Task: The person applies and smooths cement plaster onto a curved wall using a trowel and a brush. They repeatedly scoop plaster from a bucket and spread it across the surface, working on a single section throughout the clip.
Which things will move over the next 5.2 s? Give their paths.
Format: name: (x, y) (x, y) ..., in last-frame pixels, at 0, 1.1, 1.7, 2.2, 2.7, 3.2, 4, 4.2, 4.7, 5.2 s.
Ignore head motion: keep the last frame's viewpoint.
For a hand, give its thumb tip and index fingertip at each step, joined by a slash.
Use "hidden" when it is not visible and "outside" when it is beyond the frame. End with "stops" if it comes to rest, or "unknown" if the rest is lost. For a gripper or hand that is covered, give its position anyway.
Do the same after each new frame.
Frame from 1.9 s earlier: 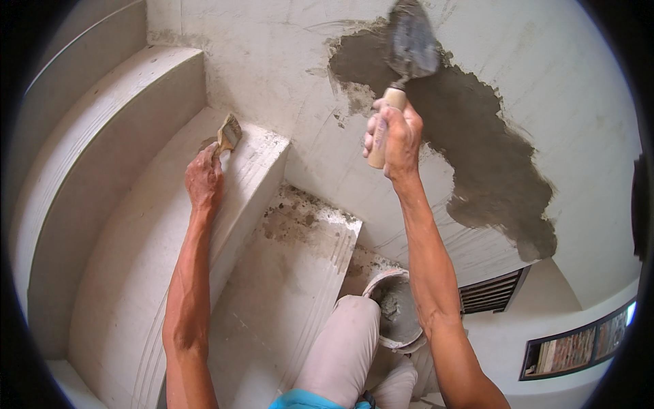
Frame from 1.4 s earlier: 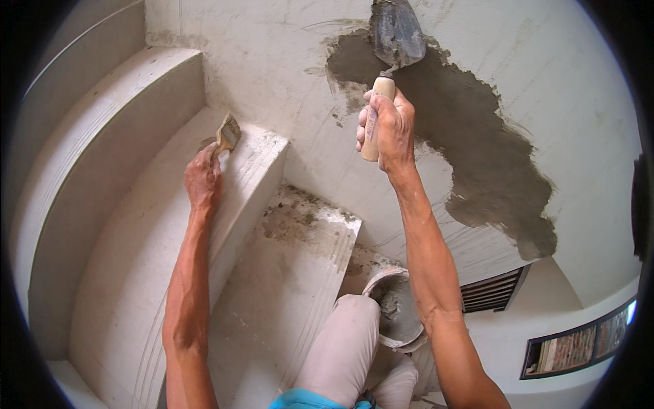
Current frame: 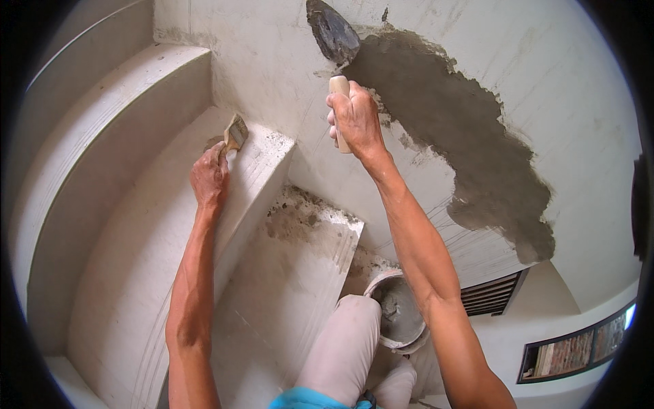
steel trowel with wooden handle: (337, 59) (478, 95) (462, 75) (445, 61) (413, 44) (405, 43) (392, 46) (394, 45) (375, 43) (358, 49)
right hand: (332, 95)/(334, 100) (456, 130)/(447, 126) (445, 108)/(434, 106) (431, 94)/(426, 97) (406, 79)/(403, 86) (393, 77)/(391, 86) (385, 80)/(385, 88) (383, 81)/(383, 89) (367, 78)/(368, 87) (356, 85)/(361, 91)

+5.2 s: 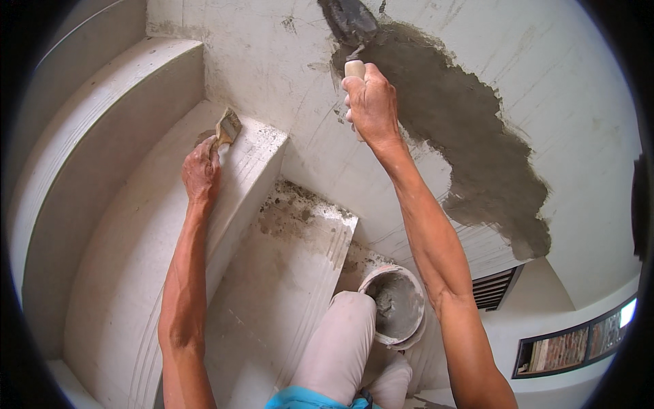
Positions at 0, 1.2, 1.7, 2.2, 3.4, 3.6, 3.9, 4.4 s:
steel trowel with wooden handle: (354, 43) (345, 61) (342, 68) (396, 139) (505, 123) (501, 119) (491, 114) (488, 108)
right hand: (351, 79)/(356, 85) (347, 106)/(353, 105) (345, 115)/(351, 113) (385, 178)/(375, 180) (498, 152)/(479, 151) (494, 146)/(473, 146) (484, 141)/(464, 142) (480, 134)/(461, 137)

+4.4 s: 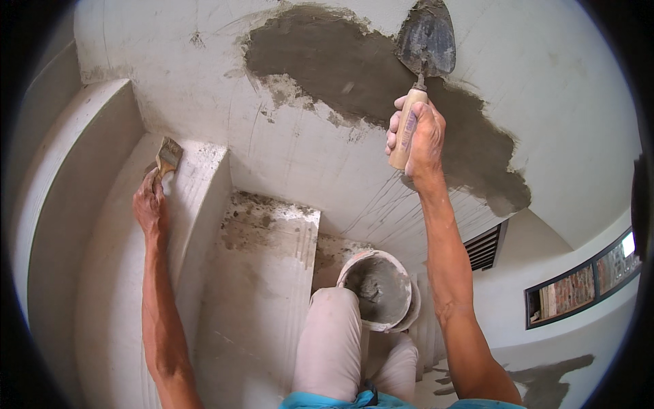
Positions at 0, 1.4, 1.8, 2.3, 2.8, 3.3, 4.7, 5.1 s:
steel trowel with wooden handle: (422, 67) (372, 36) (335, 28) (346, 35) (350, 30) (300, 38) (326, 41) (318, 33)
right hand: (419, 97)/(399, 105) (369, 67)/(353, 77) (335, 63)/(324, 75) (349, 72)/(341, 81) (342, 68)/(334, 76) (305, 67)/(301, 78) (317, 83)/(312, 93) (311, 72)/(306, 81)

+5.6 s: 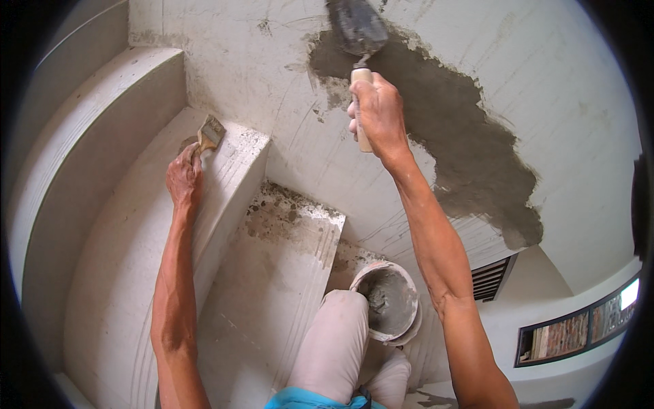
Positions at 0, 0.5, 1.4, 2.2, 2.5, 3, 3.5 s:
steel trowel with wooden handle: (361, 51) (357, 58) (460, 127) (417, 115) (402, 110) (409, 82) (412, 68)
right hand: (360, 83)/(356, 90) (345, 93)/(344, 106) (453, 167)/(447, 169) (417, 159)/(420, 164) (416, 154)/(422, 159) (421, 131)/(430, 138) (417, 121)/(425, 130)

